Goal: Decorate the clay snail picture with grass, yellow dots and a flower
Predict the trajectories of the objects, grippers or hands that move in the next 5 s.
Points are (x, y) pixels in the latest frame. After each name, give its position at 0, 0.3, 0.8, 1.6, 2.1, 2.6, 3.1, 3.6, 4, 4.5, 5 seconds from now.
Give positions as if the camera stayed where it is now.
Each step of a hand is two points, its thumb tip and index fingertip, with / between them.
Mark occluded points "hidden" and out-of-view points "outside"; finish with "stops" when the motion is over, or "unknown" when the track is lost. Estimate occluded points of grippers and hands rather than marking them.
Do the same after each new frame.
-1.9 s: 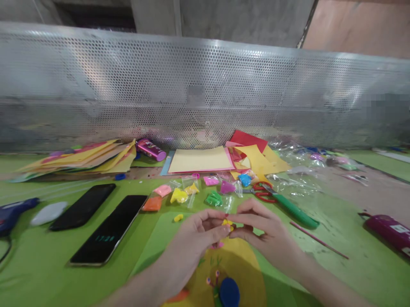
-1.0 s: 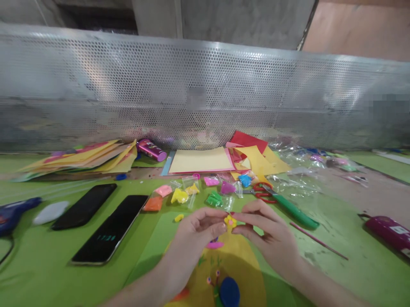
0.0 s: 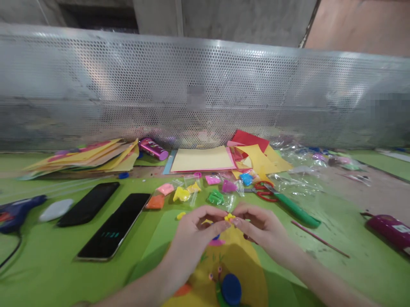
yellow clay flower with pink center: (229, 218) (231, 220) (230, 219) (228, 215) (227, 215) (227, 215) (229, 215) (227, 215) (227, 218) (218, 247) outside
left hand: (230, 220)/(228, 218) (232, 223)/(228, 219) (230, 222)/(229, 219) (226, 216)/(228, 215) (228, 216)/(229, 217) (226, 215)/(227, 217) (225, 213)/(227, 214) (228, 216)/(229, 217) (230, 221)/(228, 214) (211, 253)/(209, 221) outside
right hand: (232, 217)/(231, 222) (229, 221)/(232, 227) (228, 219)/(233, 228) (228, 220)/(228, 225) (228, 220)/(229, 228) (228, 219)/(230, 228) (230, 218)/(232, 229) (232, 216)/(233, 227) (230, 215)/(232, 223) (218, 242)/(221, 247) (200, 306)/outside

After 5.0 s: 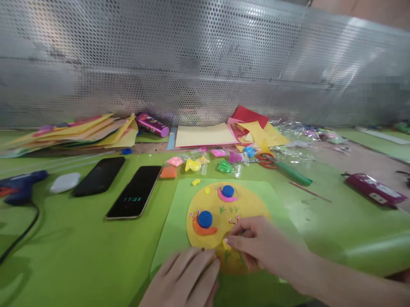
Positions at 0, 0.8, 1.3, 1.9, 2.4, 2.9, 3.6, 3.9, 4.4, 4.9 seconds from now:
left hand: (212, 272)/(219, 260) (211, 277)/(219, 262) (213, 279)/(220, 254) (220, 275)/(226, 242) (207, 268)/(228, 242) (205, 253)/(219, 224) (200, 179)/(199, 180) (197, 180)/(203, 175) (196, 191)/(202, 189) (199, 204)/(205, 198)
right hand: (229, 238)/(230, 246) (228, 244)/(229, 245) (236, 228)/(235, 240) (268, 226)/(261, 234) (271, 222)/(264, 230) (271, 224)/(265, 234) (219, 190)/(215, 192) (218, 187)/(206, 187) (214, 193)/(208, 192) (308, 190)/(302, 193)

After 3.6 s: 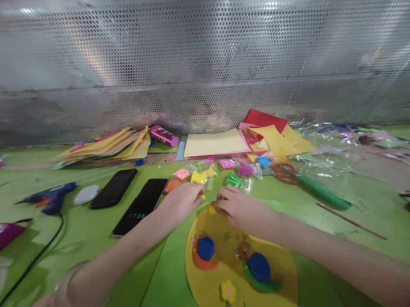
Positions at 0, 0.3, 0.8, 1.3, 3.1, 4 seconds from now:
thin pink sculpting tool: (350, 221) (350, 221) (350, 221) (350, 221) (263, 230) (260, 229)
left hand: (204, 196)/(202, 197) (200, 198)/(207, 191) (198, 211)/(206, 208) (200, 227)/(209, 219) (205, 220)/(214, 229) (205, 219)/(209, 233)
right hand: (224, 212)/(219, 214) (224, 207)/(210, 206) (218, 215)/(212, 213) (344, 220)/(335, 223) (221, 202)/(230, 217) (218, 205)/(229, 222)

